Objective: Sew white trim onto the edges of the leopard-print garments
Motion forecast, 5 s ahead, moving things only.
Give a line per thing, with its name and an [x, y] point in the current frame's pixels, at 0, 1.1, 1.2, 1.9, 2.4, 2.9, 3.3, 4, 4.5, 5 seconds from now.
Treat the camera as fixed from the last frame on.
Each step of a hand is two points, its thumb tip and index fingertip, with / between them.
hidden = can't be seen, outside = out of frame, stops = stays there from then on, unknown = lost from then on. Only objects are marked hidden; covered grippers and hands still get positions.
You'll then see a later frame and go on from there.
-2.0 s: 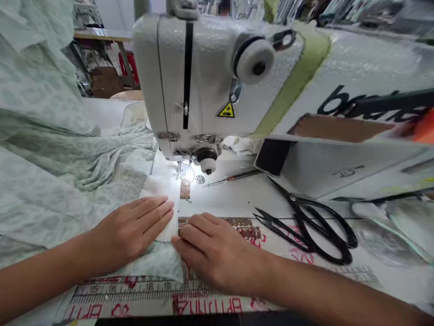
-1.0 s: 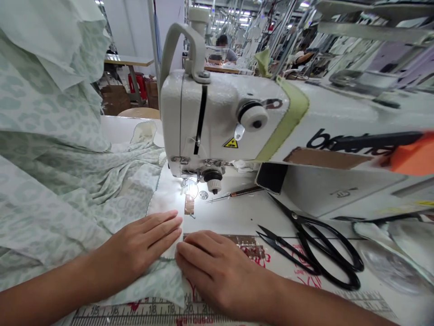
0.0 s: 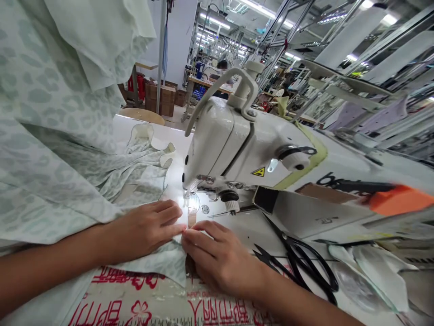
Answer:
leopard-print garment with white trim: [88, 172] [85, 181] [93, 180] [103, 176] [112, 175] [106, 173] [100, 166] [3, 140] [74, 117] outside
left hand: [175, 231]/[187, 230] [171, 235]/[177, 233] [177, 234]/[177, 237] [184, 224]/[183, 226] [181, 238]/[191, 228] [181, 236]/[192, 226] [177, 233]/[191, 224] [177, 195]/[181, 200] unknown
right hand: [194, 252]/[182, 243] [192, 226]/[185, 223] [192, 225]/[185, 224] [197, 226]/[189, 226] [203, 225]/[188, 226] [203, 218]/[191, 211] [202, 217]/[191, 211] [199, 226]/[181, 220] [198, 230]/[186, 222] [200, 231]/[184, 225]

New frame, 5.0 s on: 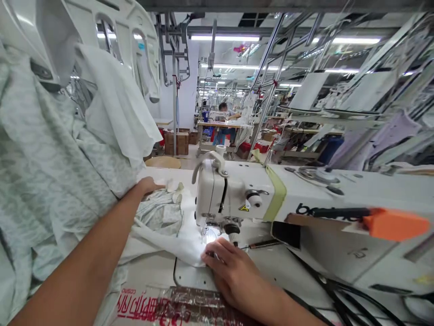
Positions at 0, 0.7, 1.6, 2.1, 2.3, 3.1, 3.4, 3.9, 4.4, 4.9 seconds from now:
leopard-print garment with white trim: [88, 186] [89, 202] [77, 185] [91, 200] [96, 198] [92, 210] [88, 210] [103, 198] [130, 212] [136, 212]
right hand: [217, 267]/[202, 260] [212, 264]/[201, 259] [212, 265]/[200, 259] [212, 264]/[201, 258] [212, 263]/[201, 258] [210, 262]/[198, 257] [209, 262]/[197, 256] [210, 264]/[200, 257] [216, 253]/[207, 250] [213, 249]/[207, 248]

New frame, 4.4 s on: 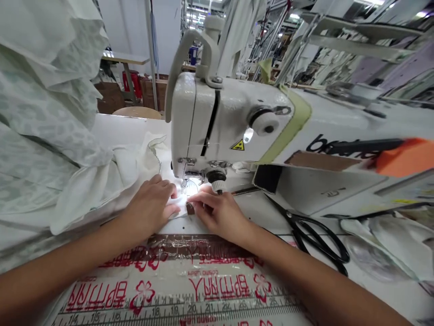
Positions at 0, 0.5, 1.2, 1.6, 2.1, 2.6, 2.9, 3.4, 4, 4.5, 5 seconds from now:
leopard-print garment with white trim: [75, 168] [87, 167] [93, 167] [95, 166] [98, 163] [103, 166] [139, 162] [88, 158] [92, 164] [94, 166] [96, 170]
small black thread snips: hidden hidden hidden hidden hidden hidden [267, 232] [224, 212] [211, 189] [234, 190] [234, 190]
left hand: [175, 206]/[172, 202] [181, 197]/[176, 202] [184, 197]/[179, 203] [179, 197]/[179, 202] [179, 202]/[182, 208] [177, 202]/[182, 205] [175, 207]/[182, 206] [178, 202]/[183, 205] [178, 199]/[182, 201] [176, 204]/[179, 207] [173, 213]/[182, 213]
right hand: [196, 204]/[187, 202] [194, 201]/[187, 200] [193, 200]/[188, 200] [192, 199]/[189, 200] [192, 200]/[184, 197] [223, 200]/[214, 195] [262, 221]/[257, 217] [234, 217]/[225, 197] [216, 192]/[215, 184] [194, 223]/[186, 215] [191, 207]/[189, 206]

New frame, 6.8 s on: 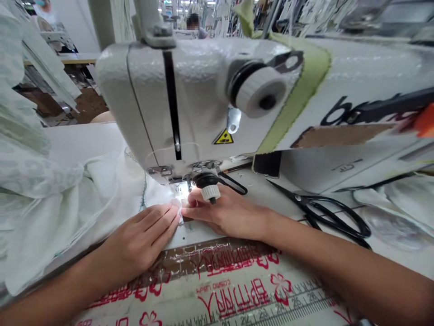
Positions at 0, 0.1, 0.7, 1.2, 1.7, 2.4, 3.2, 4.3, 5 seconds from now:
leopard-print garment with white trim: [61, 190] [59, 190] [57, 192] [23, 192] [34, 190] [20, 191] outside hidden hidden
left hand: [166, 235]/[183, 220] [166, 233]/[183, 218] [165, 233]/[179, 219] [167, 224]/[181, 211] [166, 219]/[179, 208] [165, 206]/[174, 201] [165, 194]/[167, 198] outside outside/[22, 293]
right hand: [194, 214]/[183, 216] [195, 213]/[183, 215] [195, 206]/[180, 198] [194, 201]/[183, 194] [193, 208]/[182, 205] [188, 207]/[179, 203] [193, 209]/[177, 206] outside outside

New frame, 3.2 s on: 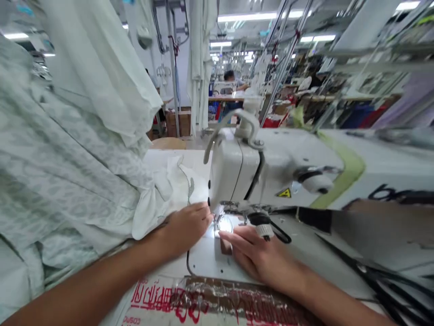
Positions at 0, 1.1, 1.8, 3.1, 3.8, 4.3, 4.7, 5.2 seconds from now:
leopard-print garment with white trim: [102, 186] [12, 205] [11, 221] outside outside [27, 216] [9, 221] outside
large black scissors: [380, 281] [380, 281] [380, 281] [380, 281] [380, 281] [380, 281] [392, 305] outside
left hand: [209, 223]/[209, 227] [80, 278]/[103, 271] [122, 278]/[135, 268] [96, 311]/[106, 321] [99, 292]/[111, 277] [116, 324]/[124, 314] unknown
right hand: [238, 246]/[222, 239] [125, 313]/[136, 307] [124, 300]/[125, 300] [121, 312]/[107, 301] [128, 300]/[132, 298] outside/[124, 319] outside/[411, 315] outside/[225, 319]

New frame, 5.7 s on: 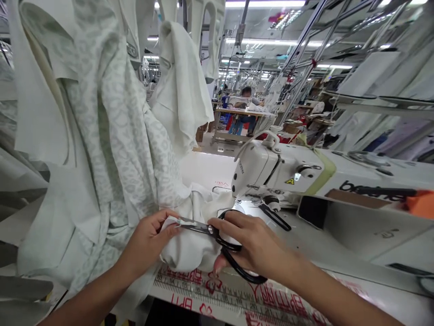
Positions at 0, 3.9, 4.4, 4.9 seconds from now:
leopard-print garment with white trim: [129, 172] [130, 191] [139, 174] [130, 134]
large black scissors: [222, 239] [326, 311] hidden hidden
left hand: [184, 223]/[182, 225] [106, 101]/[19, 30] [59, 9]/[47, 7] unknown

